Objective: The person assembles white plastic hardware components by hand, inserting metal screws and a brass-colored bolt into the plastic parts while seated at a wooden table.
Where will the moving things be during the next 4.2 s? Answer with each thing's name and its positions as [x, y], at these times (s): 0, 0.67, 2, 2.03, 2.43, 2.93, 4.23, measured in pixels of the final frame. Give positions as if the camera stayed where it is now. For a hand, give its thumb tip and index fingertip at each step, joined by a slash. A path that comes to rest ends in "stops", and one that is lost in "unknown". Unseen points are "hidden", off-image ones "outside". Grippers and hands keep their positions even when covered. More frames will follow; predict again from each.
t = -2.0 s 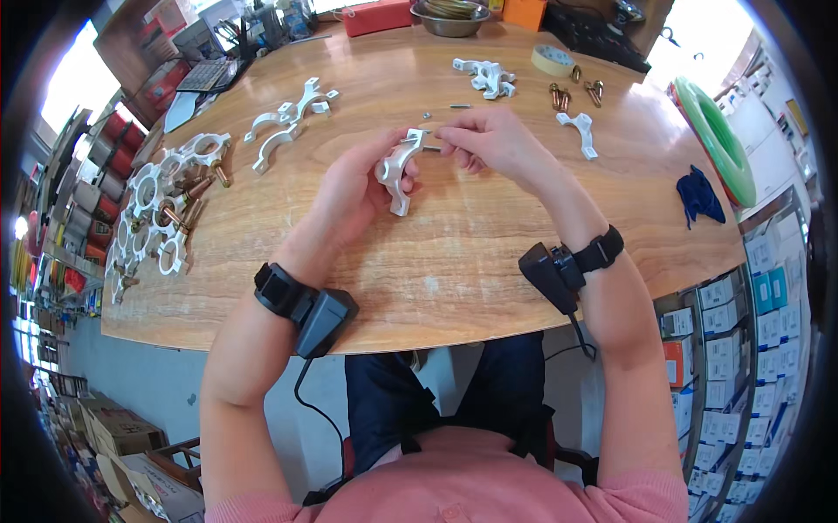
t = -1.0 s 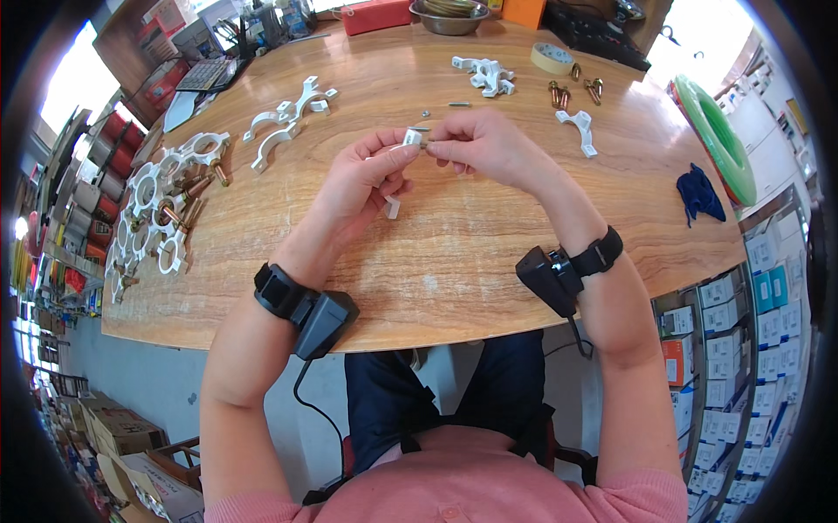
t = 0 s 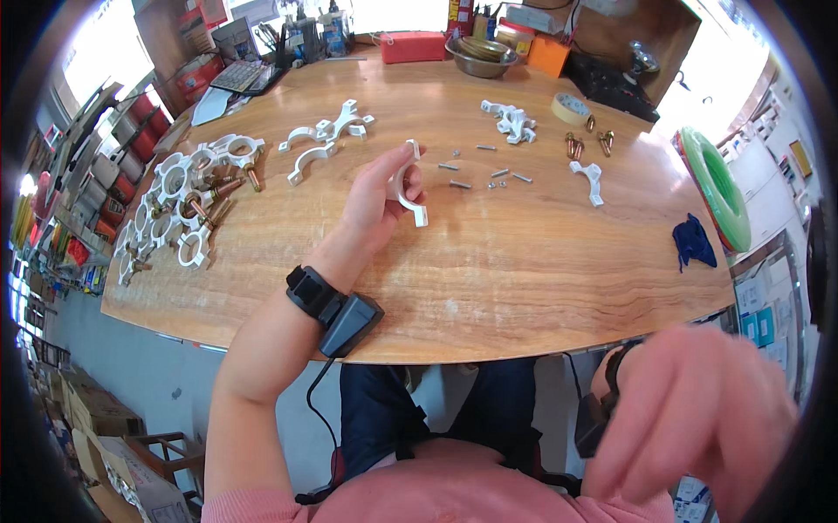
white plastic clamp half with threaded boss: [403, 187] [390, 189] [394, 202] [382, 200] [411, 190] [414, 196] [397, 201]
plain white plastic clamp half: [308, 157] [308, 157] [383, 153] [385, 139] [470, 126] [434, 162] [435, 190]
left hand: [406, 147]/[424, 154] [388, 130]/[416, 137] [385, 150]/[410, 147] [383, 146]/[407, 142] [411, 144]/[427, 135] [403, 157]/[420, 138] [393, 157]/[426, 152]
right hand: [721, 468]/[688, 493] [566, 97]/[497, 110] [401, 158]/[393, 150] [407, 148]/[400, 139] [481, 149]/[481, 117] [440, 197]/[443, 186] [531, 184]/[533, 179]

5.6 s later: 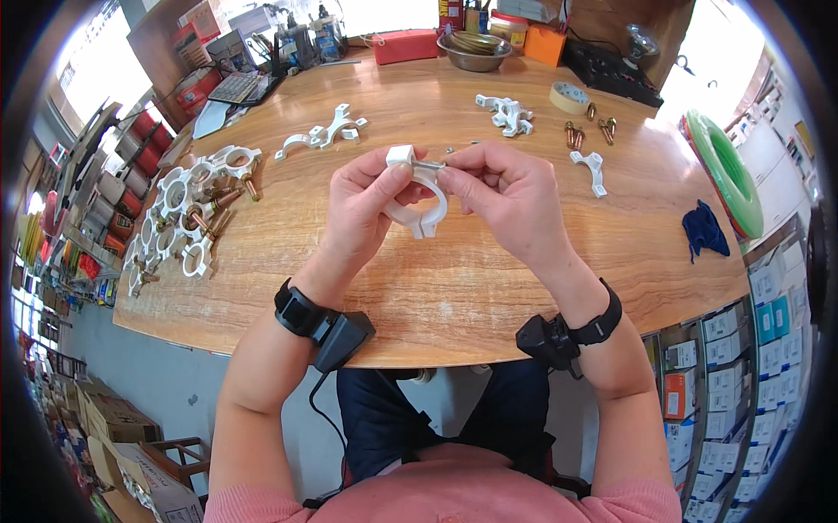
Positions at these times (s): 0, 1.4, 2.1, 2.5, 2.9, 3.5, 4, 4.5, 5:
white plastic clamp half with threaded boss: [399, 209] [442, 204] [429, 218] [429, 221] [423, 210] [385, 187] [409, 204] [416, 209] [428, 221]
plain white plastic clamp half: [436, 196] [429, 224] [407, 228] [407, 230] [400, 222] [367, 208] [387, 218] [391, 221] [396, 232]
small silver screw: [428, 165] [433, 162] [438, 179] [440, 184] [431, 173] [396, 148] [420, 164] [427, 173] [435, 185]
small silver nut: hidden hidden hidden [494, 178] [474, 173] [410, 189] [415, 189] [420, 188] [427, 187]
left hand: [402, 166]/[419, 151] [415, 161]/[435, 164] [423, 169]/[433, 182] [427, 176]/[437, 188] [420, 166]/[431, 182] [379, 144]/[393, 150] [403, 153]/[418, 164] [415, 160]/[426, 171] [426, 169]/[435, 183]
right hand: [448, 176]/[441, 169] [460, 154]/[456, 143] [502, 183]/[503, 173] [502, 182]/[503, 175] [479, 174]/[479, 168] [449, 193]/[443, 178] [425, 202]/[423, 195] [456, 218]/[449, 210] [444, 194]/[436, 177]

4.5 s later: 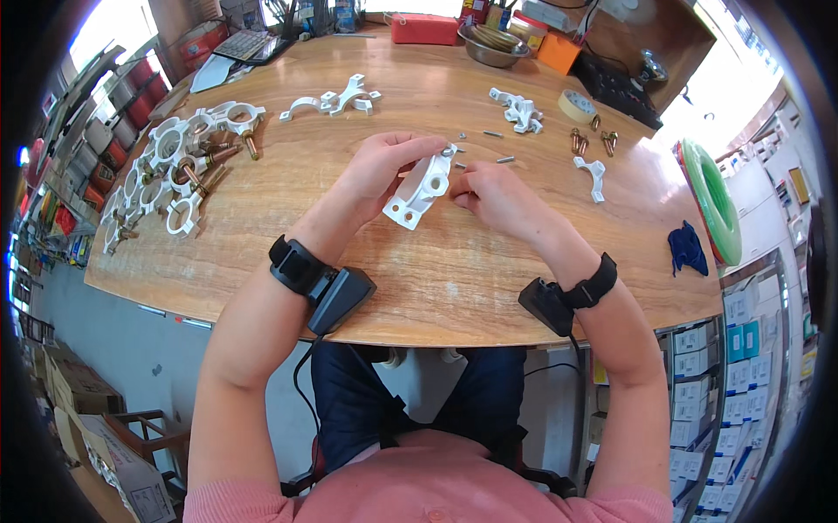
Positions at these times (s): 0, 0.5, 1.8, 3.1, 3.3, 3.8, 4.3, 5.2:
white plastic clamp half with threaded boss: [431, 187] [443, 200] [443, 210] [424, 170] [436, 183] [442, 205] [441, 206] [433, 200]
plain white plastic clamp half: [403, 196] [408, 208] [415, 213] [412, 183] [421, 192] [426, 209] [422, 212] [415, 209]
small silver screw: [448, 153] [455, 167] [464, 174] [432, 132] [449, 147] [456, 161] [463, 176] [458, 170]
small silver nut: [443, 166] [459, 166] [469, 171] [433, 131] [450, 146] [459, 159] [469, 173] [464, 168]
left hand: [439, 138]/[446, 151] [450, 149]/[453, 165] [452, 157]/[458, 173] [419, 123]/[434, 137] [431, 133]/[448, 149] [450, 155]/[465, 166] [450, 159]/[463, 171] [446, 151]/[461, 165]
right hand: [461, 203]/[455, 195] [468, 175]/[465, 158] [472, 183]/[474, 166] [442, 226]/[439, 214] [440, 232]/[440, 220] [475, 180]/[475, 165] [472, 185]/[476, 169] [480, 178]/[474, 165]

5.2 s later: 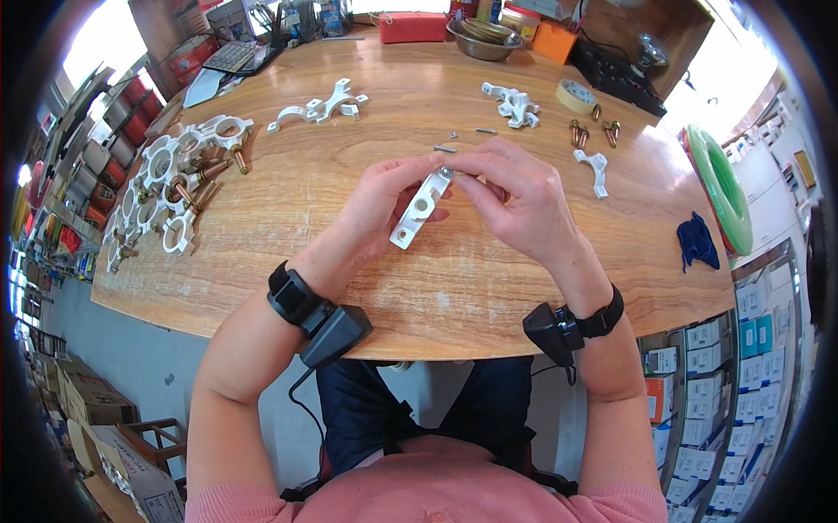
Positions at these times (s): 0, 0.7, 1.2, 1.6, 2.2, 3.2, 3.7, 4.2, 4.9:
white plastic clamp half with threaded boss: [420, 207] [415, 196] [421, 205] [426, 207] [431, 212] [446, 180] stops
plain white plastic clamp half: [402, 217] [396, 209] [403, 209] [401, 208] [403, 212] [422, 184] [418, 177] [419, 174] [426, 163]
small silver screw: [445, 173] [438, 162] [443, 168] [444, 170] [449, 179] [461, 162] stops
small silver nut: [445, 173] [438, 162] [445, 168] [445, 170] [450, 179] [461, 162] stops
left hand: [430, 154]/[449, 167] [422, 149]/[439, 165] [426, 155]/[440, 171] [431, 155]/[437, 169] [438, 163]/[445, 176] [456, 217]/[456, 165] [461, 218]/[456, 160] stops
right hand: [466, 181]/[459, 167] [467, 188]/[454, 171] [467, 184]/[455, 164] [467, 184]/[458, 169] [465, 189]/[459, 175] [470, 174]/[473, 158] [467, 174]/[477, 162] [470, 173]/[472, 163] [468, 174]/[478, 169]

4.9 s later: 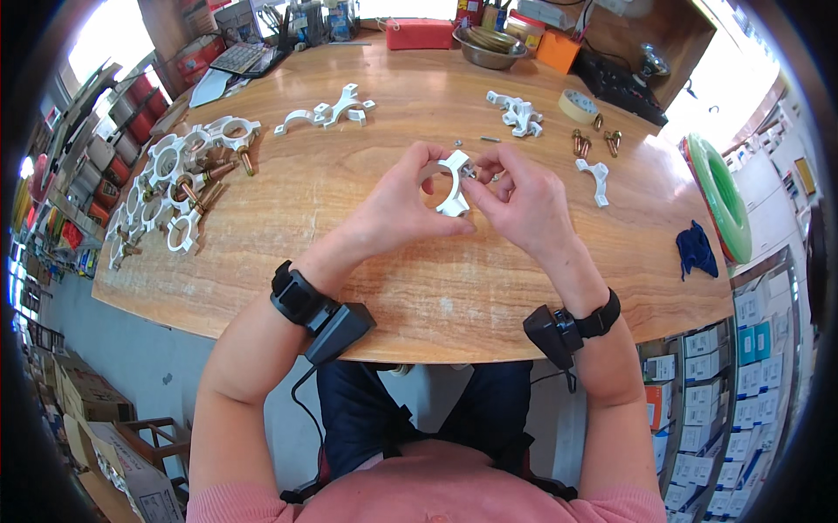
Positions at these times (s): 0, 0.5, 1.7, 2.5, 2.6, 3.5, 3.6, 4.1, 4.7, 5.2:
white plastic clamp half with threaded boss: [456, 184] [461, 190] [441, 197] [438, 196] stops
plain white plastic clamp half: [433, 170] [441, 173] [422, 206] [417, 200] [417, 200] [416, 199] [412, 196] [411, 193] [413, 197] [414, 200]
small silver screw: [470, 173] [475, 182] [469, 170] [463, 171] [463, 171] [461, 168] [457, 164] [455, 161] [458, 165] [458, 167]
small silver nut: [470, 173] [475, 182] [469, 170] [463, 171] [463, 171] [461, 168] [457, 164] [455, 161] [458, 165] [458, 167]
left hand: [469, 229]/[451, 160] [469, 236]/[453, 165] [440, 165]/[465, 180] [429, 156]/[456, 177] [428, 155]/[455, 176] [429, 155]/[454, 175] [424, 152]/[450, 172] [423, 152]/[449, 171] [430, 157]/[454, 173] [435, 164]/[452, 177]
right hand: [474, 182]/[484, 177] [477, 176]/[481, 188] [478, 178]/[475, 164] [473, 177]/[471, 166] [472, 176]/[470, 165] [475, 175]/[468, 165] [476, 175]/[469, 164] [477, 178]/[467, 164] [479, 174]/[470, 159] [473, 182]/[463, 169]

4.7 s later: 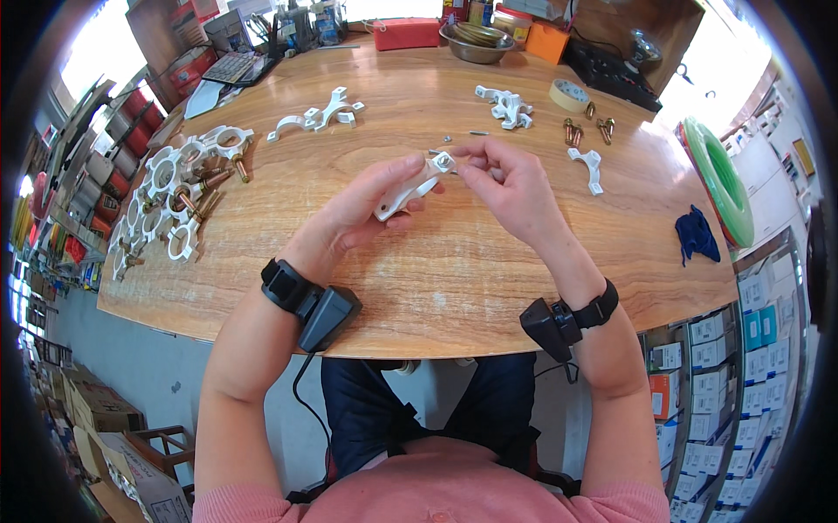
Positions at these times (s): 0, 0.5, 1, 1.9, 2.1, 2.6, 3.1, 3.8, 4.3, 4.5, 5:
white plastic clamp half with threaded boss: [420, 187] [422, 188] [428, 171] [449, 185] [447, 182] [449, 183] [417, 160] [436, 162] [429, 200] [425, 215] [375, 162]
plain white plastic clamp half: [401, 195] [402, 198] [406, 181] [426, 169] [426, 166] [428, 165] [403, 163] [416, 164] [461, 198] [460, 218] [408, 146]
small silver screw: [444, 161] [444, 163] [444, 156] hidden hidden hidden [402, 121] hidden hidden hidden hidden
left hand: [414, 155]/[441, 169] [420, 161]/[440, 173] [437, 184]/[438, 166] [458, 226]/[438, 155] [458, 228]/[437, 154] [462, 229]/[440, 154] [381, 121]/[437, 143] [375, 124]/[413, 124] [437, 176]/[448, 158] [445, 194]/[456, 180] [368, 118]/[387, 129]
right hand: [465, 168]/[456, 154] [459, 177]/[449, 165] [458, 176]/[455, 164] [459, 166]/[463, 187] [457, 169]/[461, 186] [462, 162]/[465, 180] [430, 219]/[437, 172] [449, 179]/[444, 184] [462, 172]/[464, 197] [458, 188]/[465, 209] [507, 148]/[505, 138]

